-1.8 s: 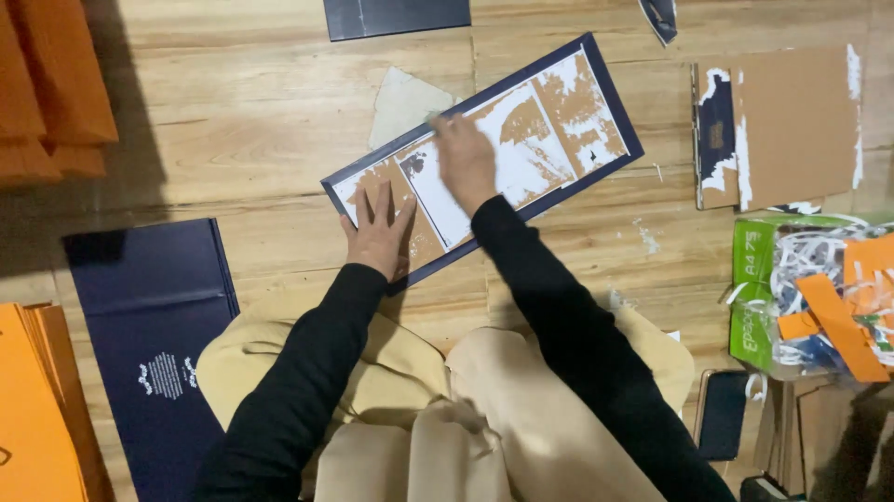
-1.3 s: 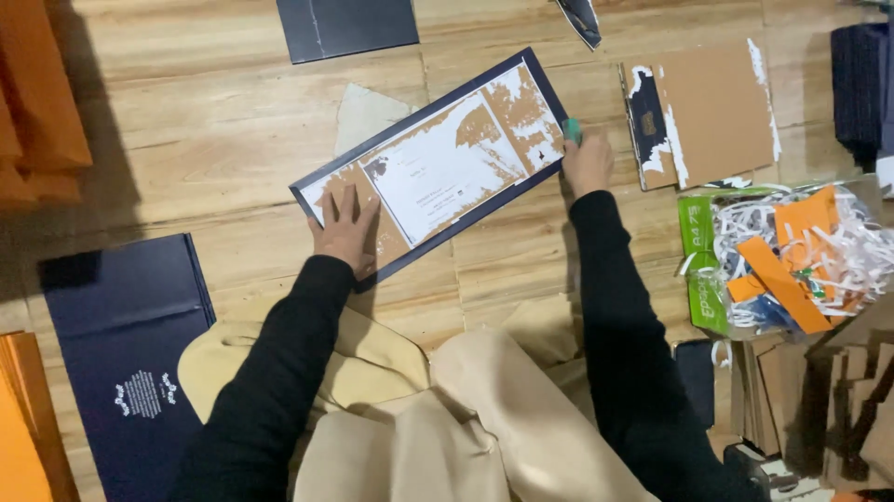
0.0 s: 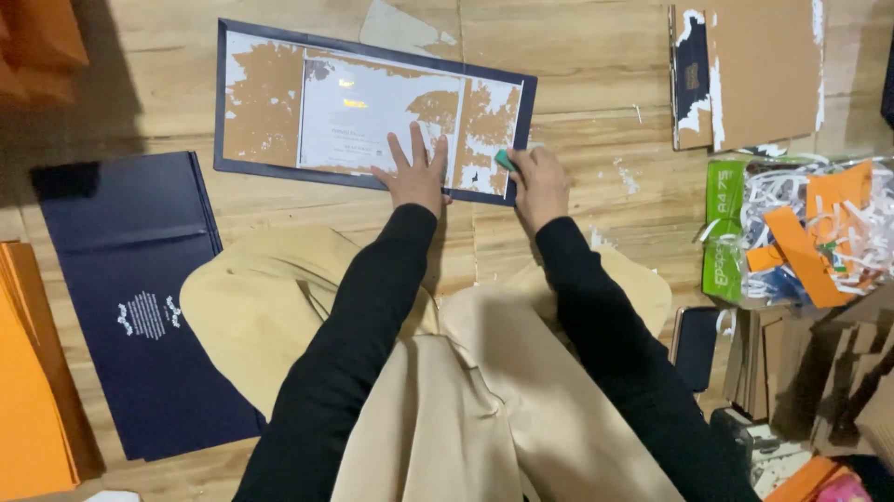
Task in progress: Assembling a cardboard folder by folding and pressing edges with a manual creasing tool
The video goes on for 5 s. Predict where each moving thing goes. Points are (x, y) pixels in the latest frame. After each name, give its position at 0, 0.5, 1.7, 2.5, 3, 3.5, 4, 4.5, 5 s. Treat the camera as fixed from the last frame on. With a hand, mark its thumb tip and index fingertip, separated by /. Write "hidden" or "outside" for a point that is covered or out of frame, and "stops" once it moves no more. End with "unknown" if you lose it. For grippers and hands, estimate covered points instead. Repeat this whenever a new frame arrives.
navy-bordered cardboard folder: (377, 116) (377, 119) (405, 173) (406, 173) (409, 173) (411, 169) (421, 162) stops
small green creasing tool: (504, 159) (512, 114) (534, 131) (559, 168) (550, 155) (526, 246) (360, 37) (338, 102) (334, 95)
left hand: (448, 199)/(443, 142) (446, 205)/(442, 146) (415, 228)/(422, 172) (409, 225)/(423, 170) (412, 227)/(424, 171) (413, 225)/(426, 169) (432, 213)/(441, 184) (435, 200)/(440, 175) (438, 210)/(439, 186)
right hand: (510, 175)/(510, 158) (521, 129)/(521, 112) (527, 143)/(544, 119) (553, 170)/(573, 159) (548, 164)/(559, 144) (520, 261)/(535, 230) (387, 59)/(388, 28) (373, 115)/(368, 104) (363, 108)/(365, 97)

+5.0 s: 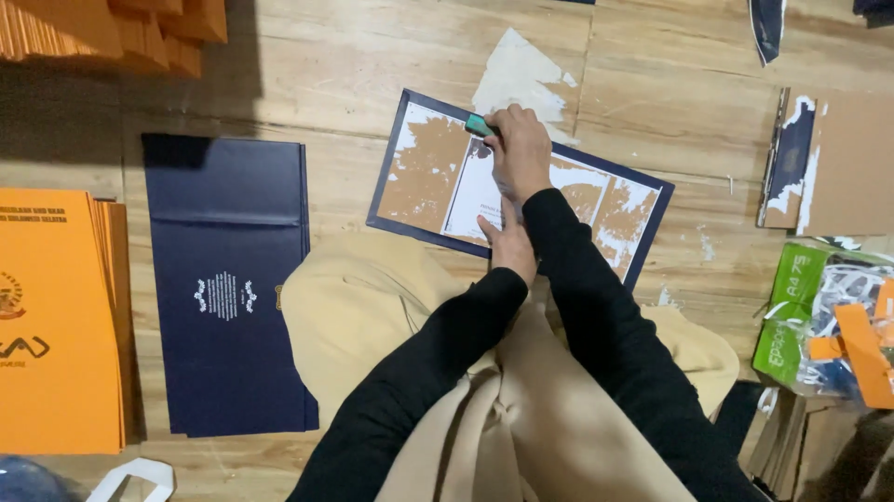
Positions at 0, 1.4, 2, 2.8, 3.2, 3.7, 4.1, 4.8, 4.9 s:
navy-bordered cardboard folder: (517, 190) (525, 200) (526, 201) (512, 194) (514, 222) (510, 212) (493, 217) stops
small green creasing tool: (479, 125) (437, 105) (446, 86) (705, 322) stops
left hand: (522, 241)/(526, 217) (481, 240)/(473, 212) (489, 247)/(474, 200) (498, 295)/(485, 227) (546, 308)/(536, 253) (513, 294)/(533, 250) (535, 248)/(560, 212) (547, 208)/(575, 182) (546, 209)/(575, 182)
right hand: (483, 134)/(488, 124) (431, 119)/(434, 86) (448, 98)/(448, 74) (620, 248)/(632, 255) (629, 281)/(644, 245) (632, 277)/(650, 249) (596, 274)/(608, 251) (614, 264)/(614, 250) (612, 263)/(612, 251)

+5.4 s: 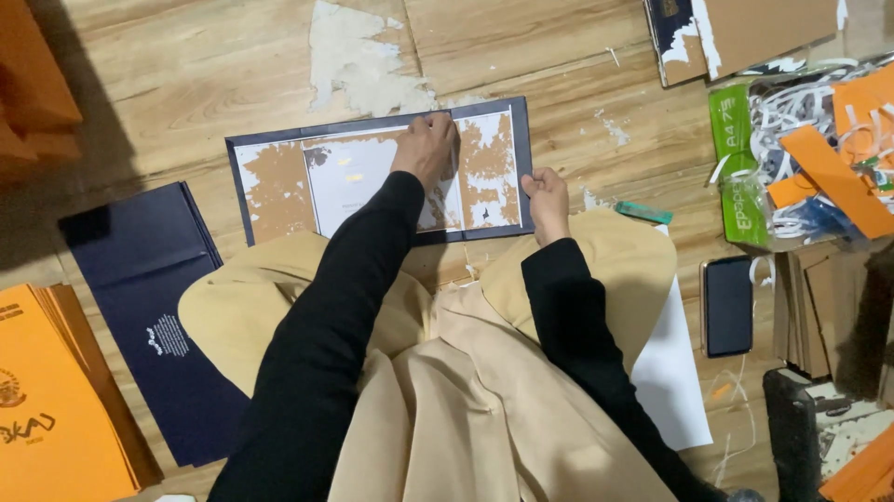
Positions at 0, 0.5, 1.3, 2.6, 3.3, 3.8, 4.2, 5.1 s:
navy-bordered cardboard folder: (381, 177) (376, 178) (389, 177) (414, 121) (430, 131) (413, 117) (394, 117) (319, 169)
left hand: (434, 141)/(441, 119) (432, 155)/(441, 114) (321, 178)/(304, 127) (376, 211)/(358, 138) (375, 205)/(353, 129) (373, 202)/(350, 126) (374, 205)/(356, 136) (414, 248)/(399, 175)
right hand: (527, 177)/(526, 176) (471, 199)/(484, 166) (502, 179)/(507, 154) (534, 94)/(526, 72) (555, 116)/(556, 91) (547, 99)/(551, 66) (506, 102)/(507, 66) (373, 136)/(360, 76)

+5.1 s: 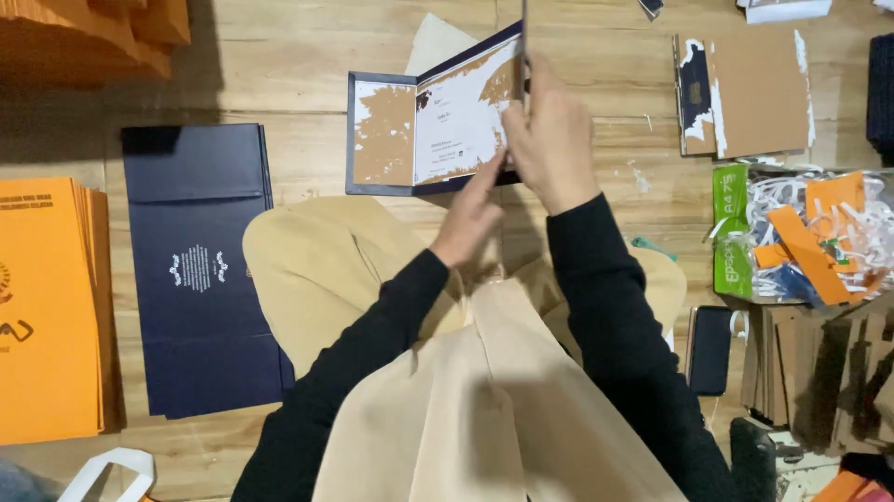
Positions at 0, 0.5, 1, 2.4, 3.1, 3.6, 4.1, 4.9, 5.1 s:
navy-bordered cardboard folder: (461, 119) (284, 87) (172, 166) hidden hidden hidden hidden hidden hidden
cardboard folder with white flaps: hidden outside outside outside outside outside outside (538, 98) (527, 101)
left hand: (496, 216)/(503, 150) (282, 117)/(277, 104) (155, 226)/(143, 185) (220, 304)/(126, 337) (460, 187)/(430, 145) (472, 184)/(440, 141) (467, 196)/(438, 151) (441, 189)/(404, 174) (417, 170)/(383, 148)
right hand: (521, 100)/(524, 53) (434, 150)/(439, 134) (365, 148)/(351, 170) (581, 104)/(577, 110) (740, 12)/(722, 16) outside/(764, 3) (682, 5)/(675, 18) (483, 152)/(451, 149) (570, 171)/(569, 169)

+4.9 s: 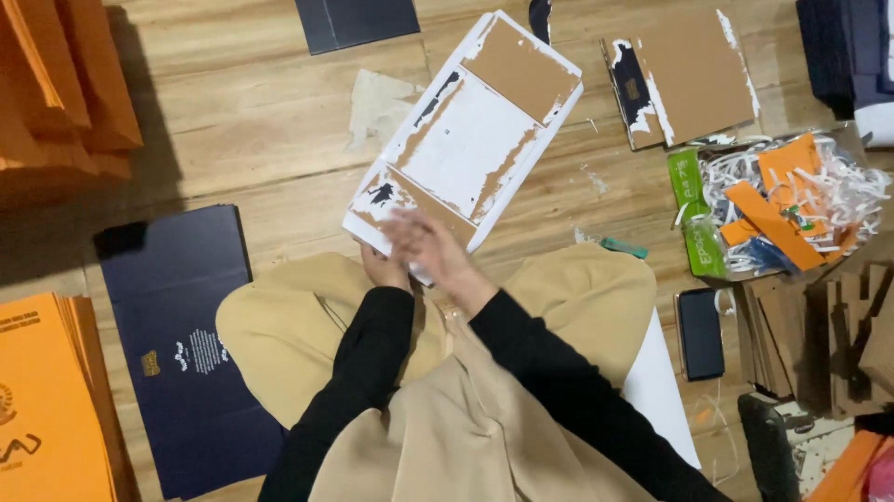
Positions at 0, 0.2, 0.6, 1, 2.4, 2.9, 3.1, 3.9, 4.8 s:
cardboard folder with white flaps: (465, 144) (457, 146) (428, 158) (436, 140) (436, 145) (432, 146) stops
torn navy paper scrap: (539, 18) (539, 18) (539, 18) (539, 18) (571, 139) (629, 166) (620, 175) stops
left hand: (399, 238)/(363, 230) (373, 224)/(338, 209) (298, 158)/(277, 133) (451, 238)/(460, 185) (437, 206)/(448, 197) (444, 211)/(445, 200) (445, 210)/(444, 198) (392, 232)/(378, 214) (381, 223)/(368, 197)
right hand: (418, 209)/(391, 209) (517, 198)/(516, 195) (575, 177)/(587, 178) (550, 176)/(564, 179) (583, 146)/(588, 104) (574, 181)/(587, 167) (467, 229)/(477, 195) (465, 221)/(475, 199) (472, 220)/(479, 195)

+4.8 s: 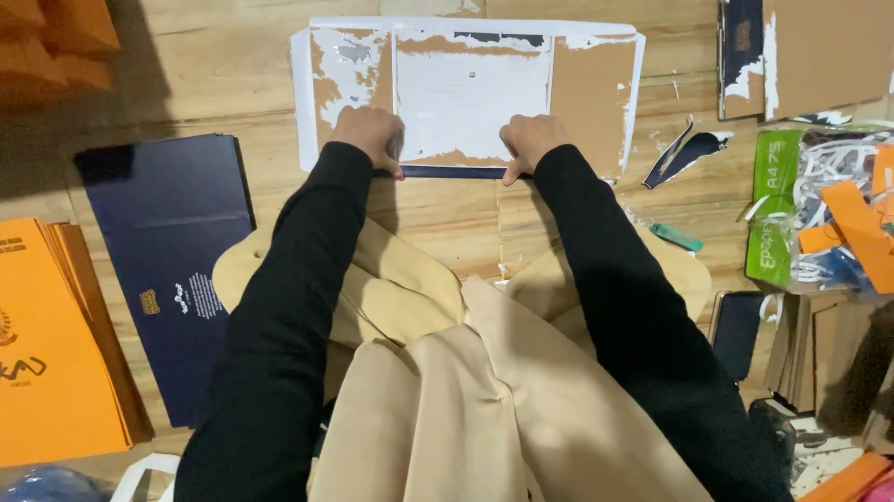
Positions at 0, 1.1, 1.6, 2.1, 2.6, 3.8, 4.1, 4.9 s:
left hand: (403, 179)/(391, 145) (549, 187)/(549, 125) (551, 183)/(549, 126) (543, 169)/(545, 119) (542, 165)/(543, 119) (542, 170)/(545, 159) (541, 172)/(546, 154) (545, 162)/(552, 120)
right hand: (507, 184)/(520, 156) (559, 186)/(567, 142) (597, 179)/(612, 140) (604, 183)/(625, 143) (628, 167)/(625, 142) (609, 172)/(614, 164) (616, 172)/(613, 159) (604, 172)/(598, 149)

